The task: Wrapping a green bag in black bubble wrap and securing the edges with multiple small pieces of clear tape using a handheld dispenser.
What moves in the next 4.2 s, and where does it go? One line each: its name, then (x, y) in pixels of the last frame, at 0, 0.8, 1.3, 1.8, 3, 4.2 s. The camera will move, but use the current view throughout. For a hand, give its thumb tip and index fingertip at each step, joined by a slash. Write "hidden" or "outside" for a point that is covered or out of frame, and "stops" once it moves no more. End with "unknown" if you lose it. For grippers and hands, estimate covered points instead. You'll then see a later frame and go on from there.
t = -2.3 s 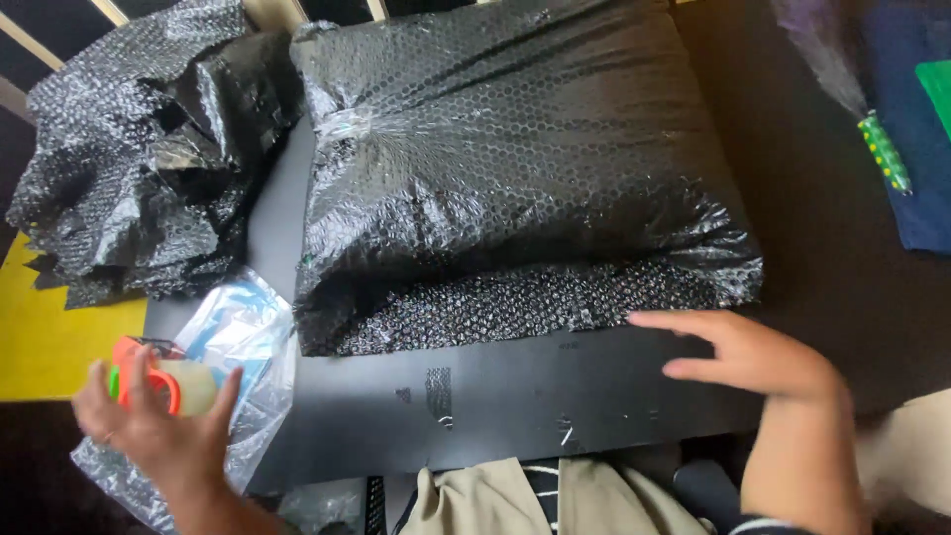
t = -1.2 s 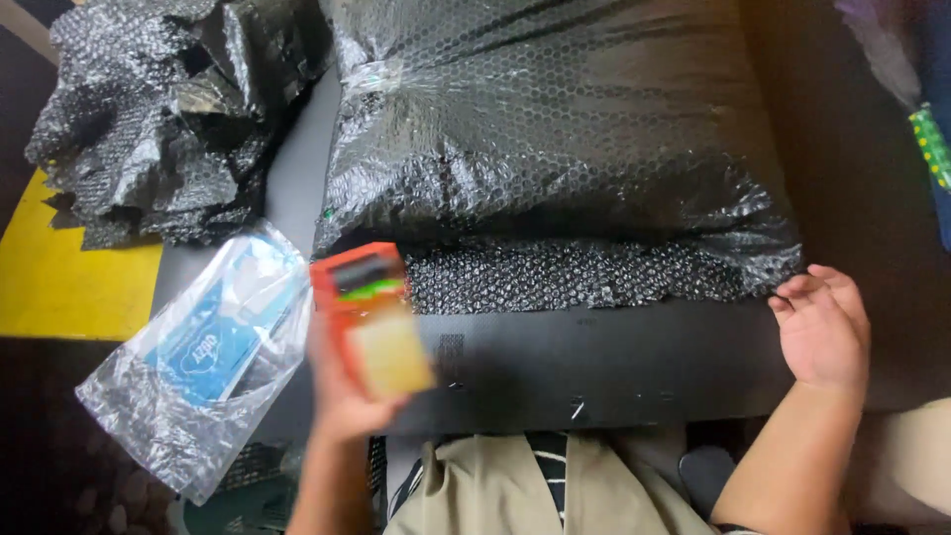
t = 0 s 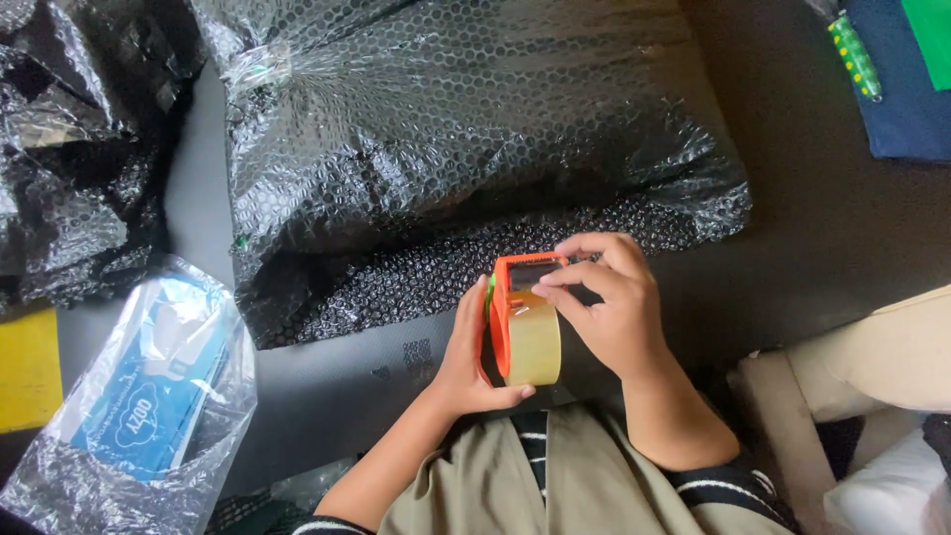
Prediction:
orange and green tape dispenser with roll: (523, 321) (521, 308) (529, 309) (534, 318) (538, 320) (493, 318)
small piece of clear tape: hidden hidden hidden (607, 287) (583, 259) (815, 341)
left hand: (535, 396)/(484, 280) (501, 377)/(516, 334) (534, 391)/(523, 351) (527, 383)/(503, 360) (524, 389)/(512, 358) (486, 381)/(482, 346)
right hand: (540, 283)/(545, 277) (545, 297)/(561, 306) (565, 346)/(591, 373) (612, 266)/(639, 273) (564, 250)/(588, 259) (813, 335)/(812, 334)

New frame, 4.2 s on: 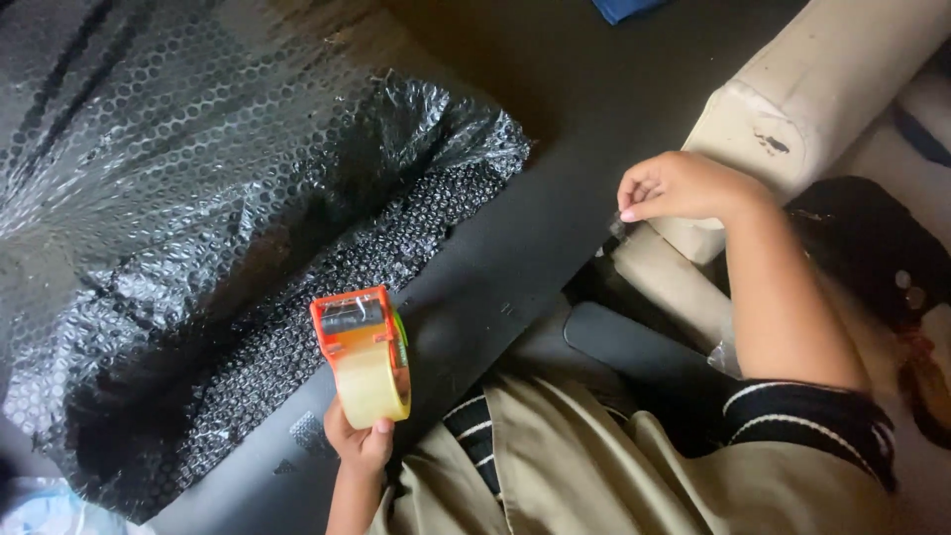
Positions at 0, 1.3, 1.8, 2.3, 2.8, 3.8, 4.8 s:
orange and green tape dispenser with roll: (364, 357) (391, 357) (378, 342) (390, 348) (406, 353) (415, 364) (406, 369)
small piece of clear tape: hidden hidden hidden hidden (412, 282) (454, 261) (590, 261)
left hand: (383, 419)/(370, 386) (436, 405)/(407, 378) (419, 402)/(399, 373) (431, 409)/(399, 396) (434, 418)/(409, 400) (436, 426)/(416, 401) (426, 427)/(404, 406)
right hand: (626, 218)/(626, 217) (387, 319)/(378, 299) (404, 354)/(404, 338) (412, 398)/(457, 388) (400, 262)/(431, 244) (446, 251)/(469, 244) (594, 251)/(597, 251)

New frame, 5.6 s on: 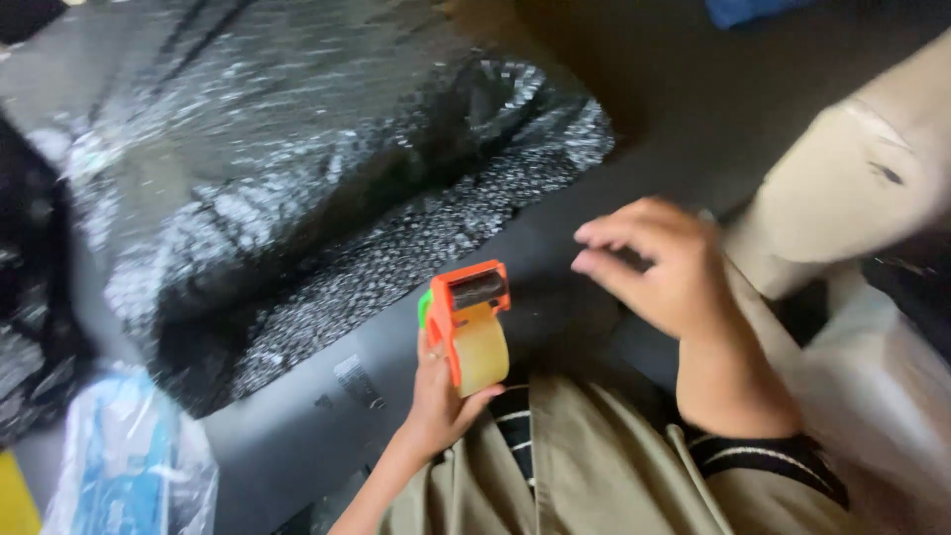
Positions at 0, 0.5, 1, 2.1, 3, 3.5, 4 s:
orange and green tape dispenser with roll: (468, 327) (464, 327) (463, 327) (462, 330) (473, 336) (474, 347) (458, 338)
small piece of clear tape: hidden hidden hidden (457, 229) (475, 265) (507, 239) (628, 277)
left hand: (499, 388)/(474, 337) (498, 387)/(472, 345) (496, 388)/(480, 339) (490, 383)/(486, 371) (496, 392)/(487, 367) (503, 395)/(488, 370) (489, 395)/(479, 371)
right hand: (580, 252)/(587, 237) (487, 296)/(487, 304) (472, 353)/(505, 356) (453, 235)/(488, 211) (464, 260)/(488, 250) (509, 219)/(530, 217) (629, 261)/(637, 257)

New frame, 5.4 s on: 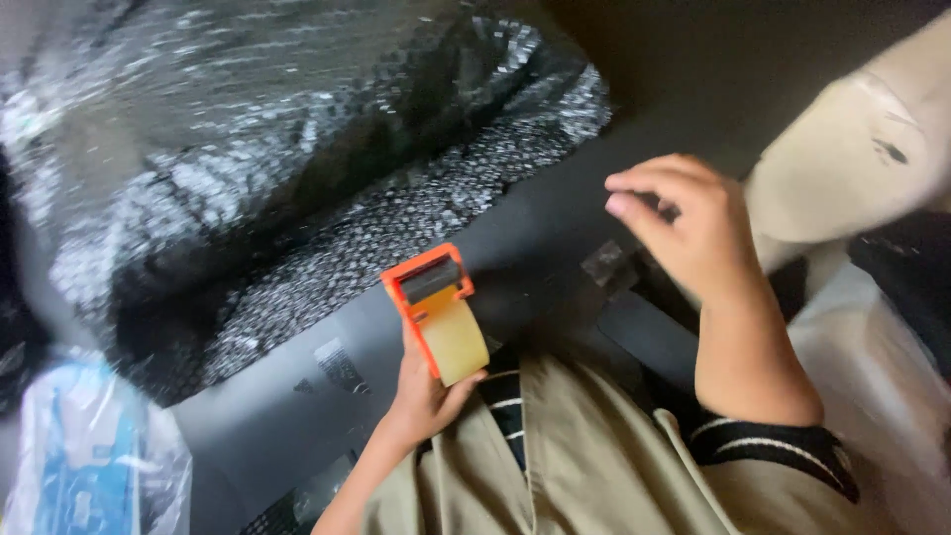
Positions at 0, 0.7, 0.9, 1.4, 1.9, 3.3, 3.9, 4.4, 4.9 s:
orange and green tape dispenser with roll: (437, 315) (446, 316) (453, 316) (452, 312) (456, 316) (448, 322) (448, 330) stops
small piece of clear tape: hidden hidden hidden hidden (475, 247) (529, 223) (572, 313) (569, 296) (569, 296)
left hand: (478, 369)/(472, 358) (490, 367)/(475, 333) (496, 374)/(477, 329) (495, 371)/(473, 329) (491, 382)/(463, 355) (479, 383)/(454, 363) (477, 385)/(456, 370) (482, 386)/(461, 366) (494, 382)/(466, 339)
right hand: (612, 199)/(609, 192) (459, 300)/(466, 302) (470, 311)/(483, 312) (469, 330)/(505, 345) (475, 243)/(506, 237) (543, 223)/(551, 218) (577, 295)/(575, 292) (591, 251)/(591, 235) (452, 308)/(454, 287)

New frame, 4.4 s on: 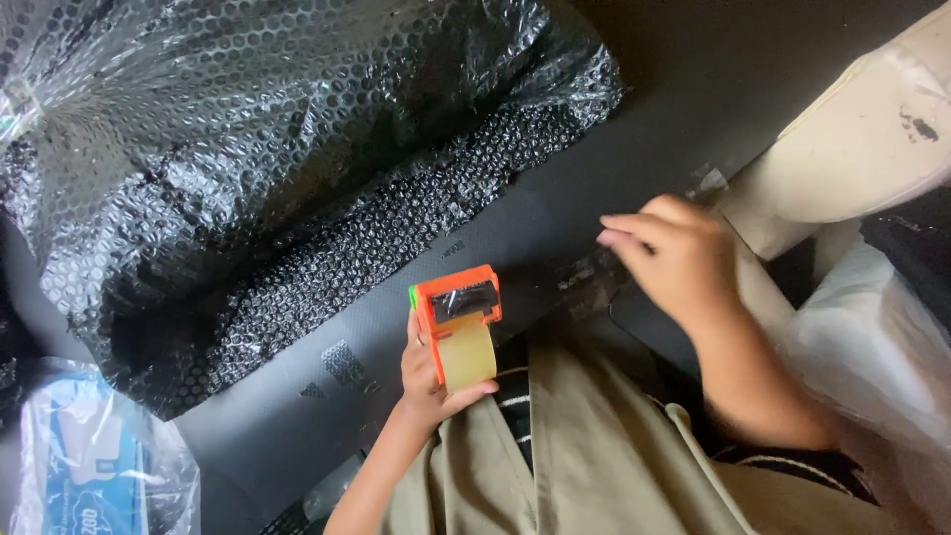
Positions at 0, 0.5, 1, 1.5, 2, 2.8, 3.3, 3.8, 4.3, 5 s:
small piece of clear tape: hidden hidden hidden hidden (484, 288) (465, 236) (527, 202) (557, 345) (529, 319) hidden
left hand: (495, 382)/(473, 363) (509, 379)/(479, 336) (513, 387)/(487, 334) (510, 392)/(492, 356) (495, 382)/(479, 359) (483, 380)/(475, 356) (485, 399)/(483, 360) (464, 396)/(455, 376) (471, 395)/(466, 377) (502, 387)/(490, 358)
right hand: (604, 240)/(604, 224) (468, 306)/(469, 285) (486, 326)/(502, 329) (481, 359)/(527, 361) (481, 293)/(545, 269) (454, 224)/(489, 213) (545, 205)/(557, 198) (547, 330)/(550, 322) (541, 308)/(554, 317) (530, 302)/(530, 274)

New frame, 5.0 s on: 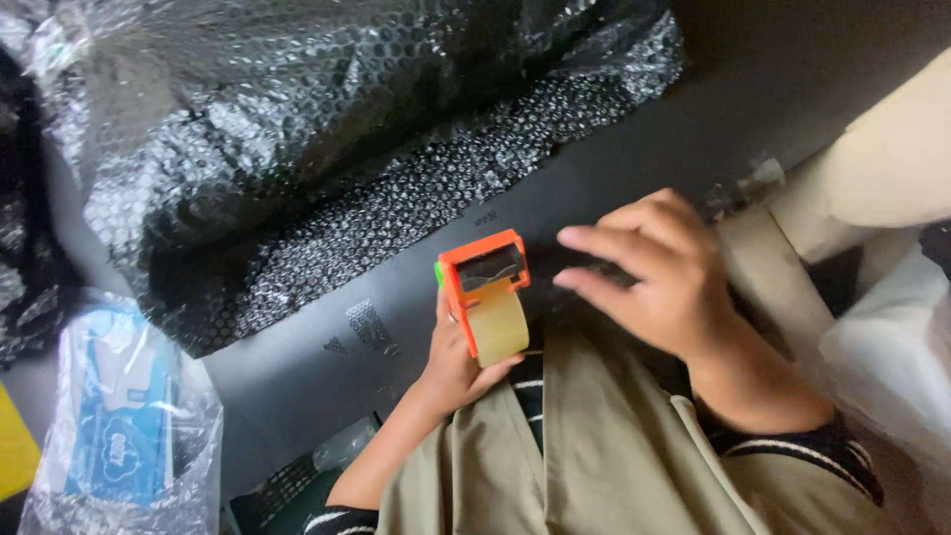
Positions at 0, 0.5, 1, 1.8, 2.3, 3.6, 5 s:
orange and green tape dispenser with roll: (486, 297) (490, 305) (491, 293) (490, 294) (486, 284) (75, 385) (83, 399)
black bubble-wrapped package: (342, 111) (342, 111) (342, 111) (342, 111) (342, 111) (342, 111) (327, 65)
small piece of clear tape: hidden hidden hidden (493, 202) (492, 200) (516, 324) (524, 320)
left hand: (520, 353)/(511, 323) (527, 361)/(513, 324) (522, 361)/(515, 319) (514, 351)/(494, 328) (499, 349)/(487, 321) (136, 373)/(133, 422) (431, 200)/(382, 137)
right hand: (561, 266)/(565, 236) (518, 294)/(514, 295) (520, 321)/(546, 331) (473, 189)/(526, 166) (476, 179)/(502, 170) (521, 310)/(533, 300) (421, 137)/(432, 134)

